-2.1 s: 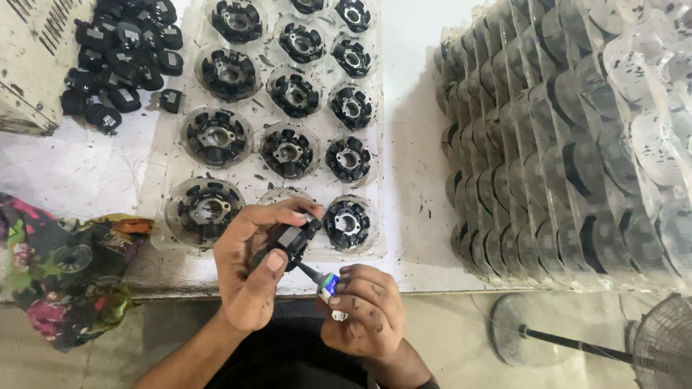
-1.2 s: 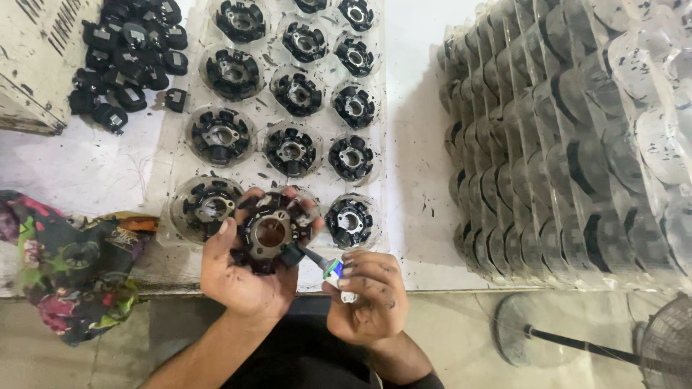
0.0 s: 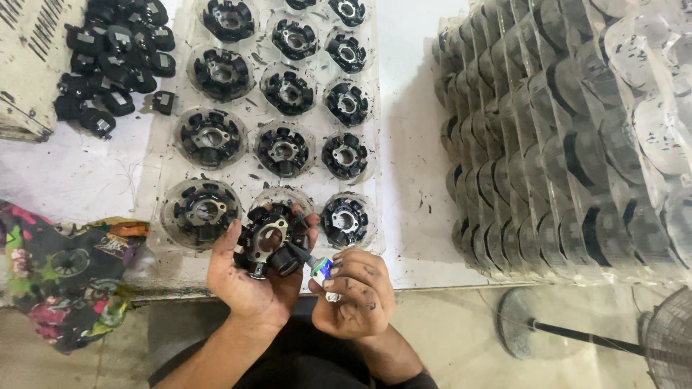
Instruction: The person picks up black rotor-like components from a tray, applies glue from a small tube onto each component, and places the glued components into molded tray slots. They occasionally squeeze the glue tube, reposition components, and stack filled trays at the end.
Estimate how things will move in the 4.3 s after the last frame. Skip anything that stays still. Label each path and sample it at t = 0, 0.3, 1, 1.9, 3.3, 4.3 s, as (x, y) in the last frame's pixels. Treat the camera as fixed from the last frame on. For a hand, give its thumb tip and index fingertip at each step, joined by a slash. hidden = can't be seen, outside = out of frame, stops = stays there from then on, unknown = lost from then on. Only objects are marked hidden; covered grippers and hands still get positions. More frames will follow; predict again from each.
black round stator: (270, 239) (271, 239) (297, 219) (279, 212) stops
black round stator: (344, 220) (344, 220) (344, 220) (285, 259) (277, 270) (267, 269)
small glue tube with nozzle: (321, 270) (323, 269) (437, 251) (444, 262) (338, 317) (303, 312)
left hand: (231, 221)/(272, 207) (234, 219)/(275, 209) (312, 227)/(325, 202) (332, 231)/(356, 239) (266, 296)/(290, 257) (226, 275)/(253, 247)
right hand: (316, 272)/(333, 279) (321, 272)/(338, 277) (432, 263)/(462, 247) (444, 274)/(461, 266) (346, 321)/(358, 329) (314, 318)/(317, 323)

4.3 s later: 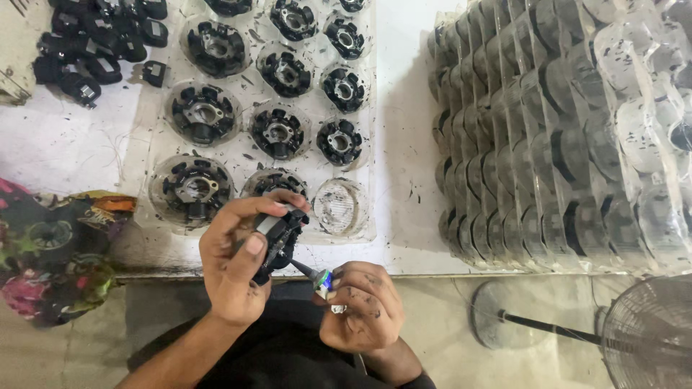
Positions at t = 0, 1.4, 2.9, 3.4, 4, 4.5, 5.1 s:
black round stator: (277, 241) (276, 217) (341, 207) stops
black round stator: (339, 142) (339, 142) (296, 219) (300, 233) (295, 233) (280, 227) (283, 231)
small glue tube with nozzle: (322, 281) (369, 273) (368, 254) (349, 268) (340, 270) (355, 269) (337, 263)
left hand: (256, 239)/(279, 213) (239, 199)/(275, 186) (313, 206)/(331, 180) (311, 242)/(332, 212) (300, 234)/(321, 211) (243, 215)/(276, 183) (246, 214)/(281, 194)
right hand: (331, 287)/(338, 291) (363, 276)/(387, 280) (370, 265)/(388, 264) (350, 273)/(364, 281) (342, 273)/(355, 280) (352, 275)/(375, 276) (334, 264)/(350, 273)

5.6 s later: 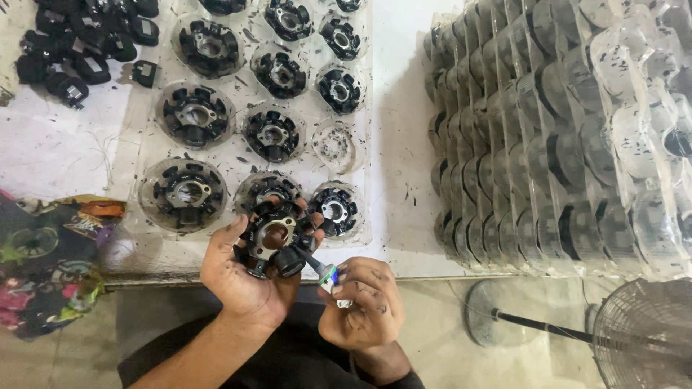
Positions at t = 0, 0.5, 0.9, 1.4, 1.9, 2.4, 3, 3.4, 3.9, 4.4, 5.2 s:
black round stator: (276, 236) (303, 165) (352, 155) (338, 146) stops
black round stator: (208, 48) (208, 48) (208, 48) (208, 48) (221, 51) (222, 113) (225, 277) (235, 273) (222, 270) (225, 256) (233, 255)
small glue tube with nozzle: (329, 277) (392, 272) (395, 269) (383, 257) (370, 256) (349, 253) (302, 311) (292, 307) (284, 309) (291, 298) (279, 293)
left hand: (236, 217)/(273, 201) (284, 139)/(303, 138) (354, 140)/(361, 135) (234, 66)/(204, 36) (239, 80)/(211, 51) (194, 107)/(206, 115) (196, 308)/(229, 248) (219, 305)/(248, 251) (186, 295)/(229, 242) (169, 255)/(210, 213) (180, 244)/(227, 220)
right hand: (326, 277)/(343, 288) (383, 275)/(406, 281) (388, 273)/(408, 276) (378, 266)/(399, 260) (364, 266)/(384, 259) (349, 259)/(364, 256) (310, 312)/(318, 322) (301, 312)/(306, 320) (298, 311)/(303, 317) (294, 302)/(306, 307) (280, 292)/(292, 297)

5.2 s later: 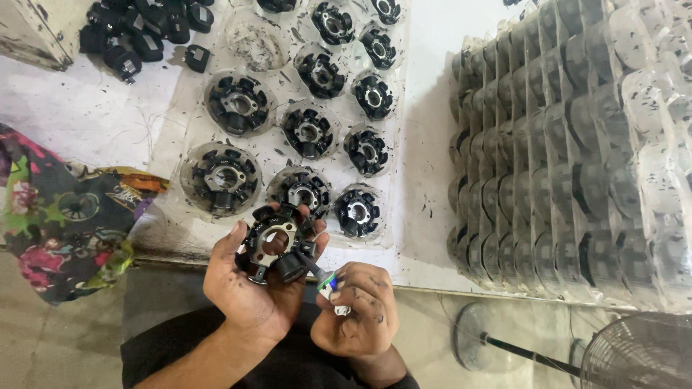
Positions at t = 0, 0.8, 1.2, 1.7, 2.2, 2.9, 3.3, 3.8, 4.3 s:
black round stator: (277, 243) (262, 34) (263, 46) stops
black round stator: (277, 3) (277, 3) outside (328, 35) (313, 208) (312, 242) (306, 242) (299, 239) (294, 240)
small glue tube with nozzle: (328, 284) (376, 266) (413, 246) (411, 236) (363, 262) (348, 283) (344, 285) (348, 282) (347, 278)
left hand: (233, 225)/(278, 206) outside outside (339, 39)/(322, 34) (313, 196)/(331, 174) (317, 248)/(337, 224) (310, 243)/(329, 219) (285, 233)/(305, 205) (259, 222)/(293, 202)
right hand: (327, 284)/(343, 290) (366, 271)/(388, 275) (413, 253)/(426, 248) (407, 241)/(422, 246) (361, 264)/(380, 269) (350, 288)/(364, 292) (345, 288)/(361, 294) (350, 286)/(366, 291) (344, 279)/(361, 288)

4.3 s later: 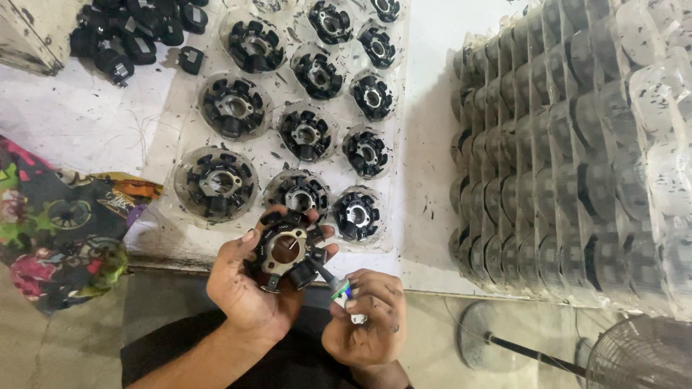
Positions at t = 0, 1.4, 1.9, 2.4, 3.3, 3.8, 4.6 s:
black round stator: (287, 250) hidden outside stops
small glue tube with nozzle: (342, 291) (357, 271) (351, 247) (309, 269) (213, 366) (192, 348) (141, 329)
right hand: (338, 291)/(356, 303) (357, 274)/(375, 271) (354, 253)/(371, 241) (317, 274)/(331, 264) outside/(200, 372) (164, 387)/(170, 355) (80, 358)/(89, 343)

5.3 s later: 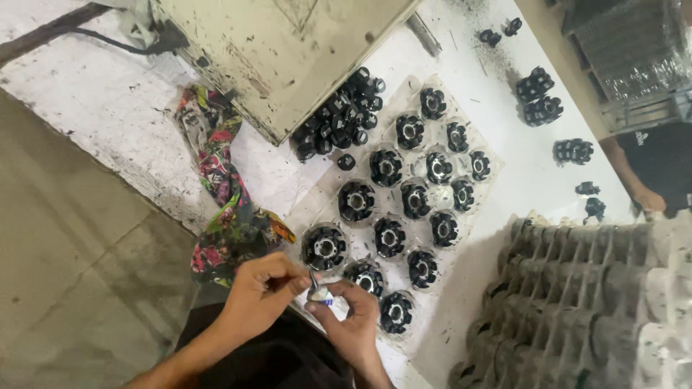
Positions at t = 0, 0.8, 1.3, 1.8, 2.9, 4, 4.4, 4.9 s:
small glue tube with nozzle: (320, 295) (240, 166) (234, 148) stops
left hand: (305, 282)/(306, 283) outside outside outside outside outside outside outside
right hand: (309, 307)/(322, 298) (209, 148)/(229, 152) (184, 129)/(206, 128) (42, 3)/outside outside outside outside outside

